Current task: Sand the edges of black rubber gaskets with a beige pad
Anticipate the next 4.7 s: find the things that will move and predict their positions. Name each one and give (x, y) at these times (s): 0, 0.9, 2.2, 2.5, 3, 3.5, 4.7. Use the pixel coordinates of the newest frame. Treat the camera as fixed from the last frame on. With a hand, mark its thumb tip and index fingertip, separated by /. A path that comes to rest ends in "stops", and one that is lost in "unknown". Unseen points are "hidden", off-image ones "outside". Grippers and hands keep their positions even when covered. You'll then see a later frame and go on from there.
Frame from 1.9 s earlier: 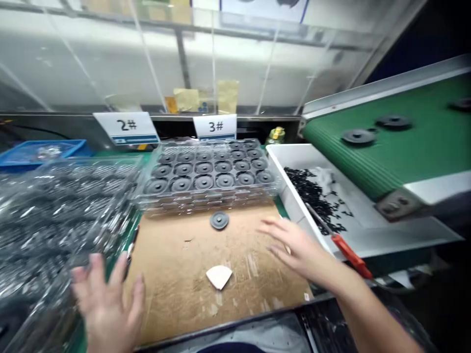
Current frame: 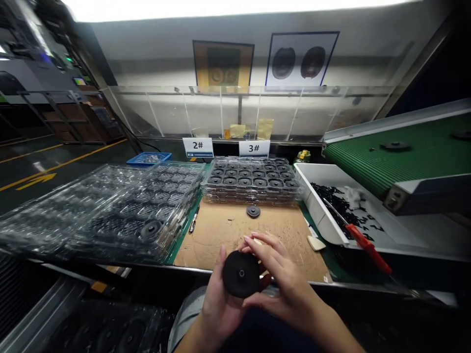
black round rubber gasket: (241, 274) (233, 206) (255, 217) (288, 231) (271, 219) (250, 224) (266, 231)
left hand: (225, 247)/(247, 245) (235, 211)/(234, 202) (253, 223)/(249, 217) (264, 227)/(264, 225) (262, 222)/(262, 221) (243, 221)/(248, 224) (260, 229)/(263, 231)
right hand: (245, 308)/(248, 241) (234, 225)/(239, 197) (256, 236)/(259, 209) (285, 248)/(292, 224) (268, 236)/(277, 213) (254, 243)/(258, 219) (265, 251)/(270, 230)

